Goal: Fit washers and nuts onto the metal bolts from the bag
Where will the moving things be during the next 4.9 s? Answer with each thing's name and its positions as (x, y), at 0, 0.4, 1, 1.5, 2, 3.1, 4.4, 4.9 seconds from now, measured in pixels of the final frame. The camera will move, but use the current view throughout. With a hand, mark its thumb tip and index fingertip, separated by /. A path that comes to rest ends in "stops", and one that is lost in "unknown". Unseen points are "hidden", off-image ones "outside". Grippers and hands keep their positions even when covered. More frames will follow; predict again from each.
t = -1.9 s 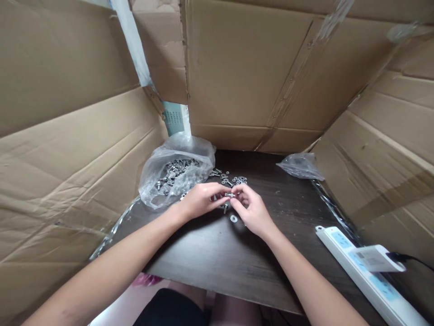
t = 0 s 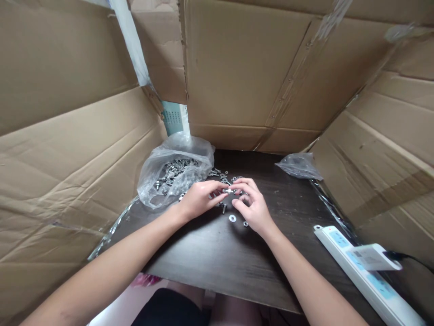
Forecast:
left hand: (228, 195)/(229, 190) (228, 196)/(228, 191) (230, 198)/(231, 193) (228, 193)/(227, 187) (228, 194)/(228, 187) (218, 194)/(222, 189) (230, 200)/(233, 193) (231, 197)/(229, 192)
right hand: (234, 200)/(229, 191) (233, 196)/(229, 197) (229, 194)/(230, 194) (231, 195)/(232, 210) (237, 192)/(231, 194) (229, 195)/(225, 192) (230, 195)/(228, 194) (233, 195)/(232, 192)

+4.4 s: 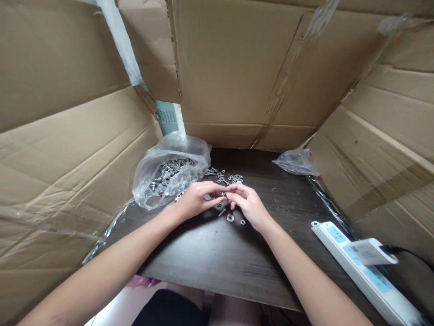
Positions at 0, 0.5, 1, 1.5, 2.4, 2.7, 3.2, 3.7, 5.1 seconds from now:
right hand: (226, 194)/(224, 193) (228, 194)/(228, 191) (239, 193)/(229, 188) (229, 189)/(228, 200) (228, 193)/(227, 194) (227, 191)/(227, 197) (225, 194)/(227, 200) (228, 191)/(227, 197) (228, 189)/(227, 198)

